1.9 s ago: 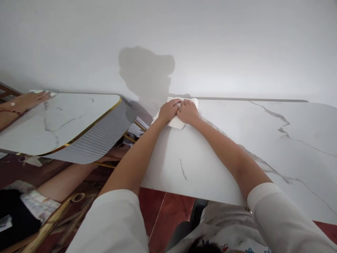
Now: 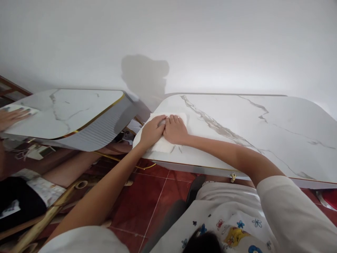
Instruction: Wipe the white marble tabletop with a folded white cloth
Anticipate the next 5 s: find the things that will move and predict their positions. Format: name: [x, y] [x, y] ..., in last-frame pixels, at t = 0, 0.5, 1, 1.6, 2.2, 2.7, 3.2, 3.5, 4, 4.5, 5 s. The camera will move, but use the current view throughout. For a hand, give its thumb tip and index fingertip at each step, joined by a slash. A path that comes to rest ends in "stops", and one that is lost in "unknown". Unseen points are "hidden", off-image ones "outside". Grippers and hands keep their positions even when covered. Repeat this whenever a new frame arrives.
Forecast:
folded white cloth: [165, 132] [177, 108] [180, 101] [178, 113] [177, 139] [187, 120] [192, 102] [193, 98] [193, 102] [189, 126] [187, 140]
left hand: [164, 124]/[168, 117] [174, 101]/[179, 99] [177, 94]/[181, 92] [175, 106]/[180, 103] [173, 130]/[178, 123] [183, 112]/[188, 108] [190, 96]/[194, 96] [189, 93]/[193, 94] [191, 97]/[195, 97] [186, 118]/[191, 114] [184, 130]/[188, 123]
right hand: [165, 127]/[168, 117] [176, 102]/[178, 99] [179, 95]/[181, 93] [176, 108]/[179, 102] [175, 133]/[177, 122] [186, 115]/[187, 107] [190, 96]/[191, 94] [190, 92]/[191, 92] [191, 97]/[192, 95] [187, 122]/[188, 113] [186, 135]/[187, 123]

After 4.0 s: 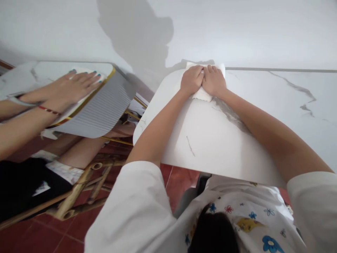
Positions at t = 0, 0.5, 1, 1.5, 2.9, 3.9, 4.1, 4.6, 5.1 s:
folded white cloth: [204, 81] [201, 115] [199, 134] [208, 97] [214, 97] [214, 142] [227, 134] [234, 93] [234, 81]
left hand: [202, 73]/[207, 73] [198, 105]/[203, 99] [196, 122]/[200, 112] [210, 87]/[214, 87] [218, 87]/[220, 88] [214, 128]/[221, 120] [226, 121]/[231, 114] [234, 82]/[238, 78] [235, 69]/[238, 67]
right hand: [203, 73]/[203, 70] [199, 110]/[200, 97] [199, 129]/[199, 112] [208, 89]/[207, 84] [215, 91]/[216, 83] [219, 137]/[216, 119] [231, 125]/[226, 111] [239, 83]/[232, 80] [238, 66]/[234, 70]

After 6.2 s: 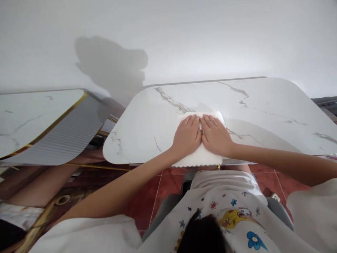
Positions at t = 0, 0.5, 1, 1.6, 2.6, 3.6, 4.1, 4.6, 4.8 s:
folded white cloth: [200, 139] [207, 122] [210, 97] [209, 89] [213, 130] [216, 105] [215, 89] [216, 89] [216, 93]
left hand: [199, 128]/[201, 118] [206, 112]/[210, 108] [209, 88]/[212, 88] [207, 80]/[211, 83] [213, 119]/[216, 112] [215, 96]/[219, 95] [213, 81]/[217, 82] [215, 81]/[219, 82] [216, 85]/[220, 86]
right hand: [203, 131]/[200, 118] [210, 114]/[206, 106] [210, 89]/[208, 89] [211, 80]/[209, 84] [218, 121]/[214, 111] [219, 98]/[214, 95] [217, 81]/[214, 83] [217, 81]/[215, 82] [218, 86]/[215, 85]

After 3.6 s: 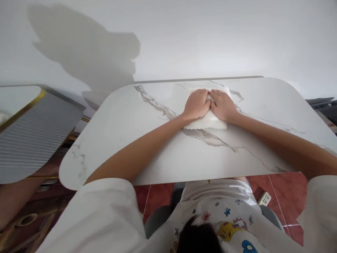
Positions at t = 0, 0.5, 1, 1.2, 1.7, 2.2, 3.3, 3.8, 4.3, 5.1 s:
folded white cloth: [208, 109] [206, 88] [208, 89] [209, 94] [211, 123] [221, 151] [217, 90] [218, 90] [219, 113] [230, 140]
left hand: [207, 99]/[211, 97] [205, 79]/[209, 80] [207, 79]/[211, 81] [207, 85]/[212, 86] [210, 112]/[215, 108] [221, 141]/[221, 126] [215, 82]/[220, 81] [217, 82]/[221, 82] [219, 103]/[223, 100] [230, 131]/[231, 119]
right hand: [211, 101]/[205, 97] [210, 80]/[206, 82] [209, 80]/[207, 81] [211, 86]/[207, 84] [214, 115]/[210, 105] [226, 143]/[218, 125] [219, 81]/[214, 80] [219, 81]/[215, 79] [224, 105]/[218, 98] [235, 133]/[225, 118]

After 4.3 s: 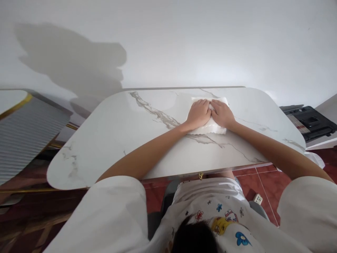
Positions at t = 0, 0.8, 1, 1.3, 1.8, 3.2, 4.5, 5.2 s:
folded white cloth: [209, 116] [218, 138] [216, 125] [215, 108] [212, 94] [220, 129] [217, 99] [216, 92]
left hand: [208, 107]/[211, 105] [217, 130]/[218, 120] [215, 117]/[218, 113] [213, 101]/[217, 100] [213, 88]/[216, 89] [218, 121]/[220, 116] [218, 93]/[220, 91] [218, 86]/[220, 86]
right hand: [212, 109]/[207, 103] [221, 132]/[213, 120] [220, 119]/[213, 110] [217, 101]/[212, 97] [216, 87]/[211, 87] [223, 122]/[217, 113] [221, 93]/[215, 89] [220, 85]/[216, 84]

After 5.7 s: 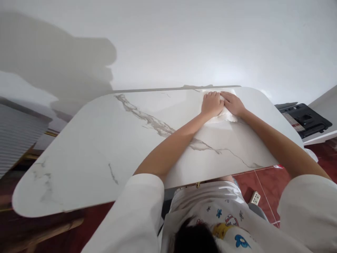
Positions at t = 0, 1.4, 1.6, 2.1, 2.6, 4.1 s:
folded white cloth: [220, 105] [228, 108] [226, 101] [224, 94] [225, 99] [239, 127]
left hand: [220, 100]/[222, 98] [230, 102]/[230, 101] [228, 96]/[229, 94] [226, 88]/[228, 89] [228, 93]/[229, 92] [242, 121]/[240, 115]
right hand: [223, 99]/[216, 94] [231, 101]/[224, 97] [228, 94]/[222, 91] [228, 88]/[222, 88] [227, 92]/[222, 90] [243, 120]/[233, 112]

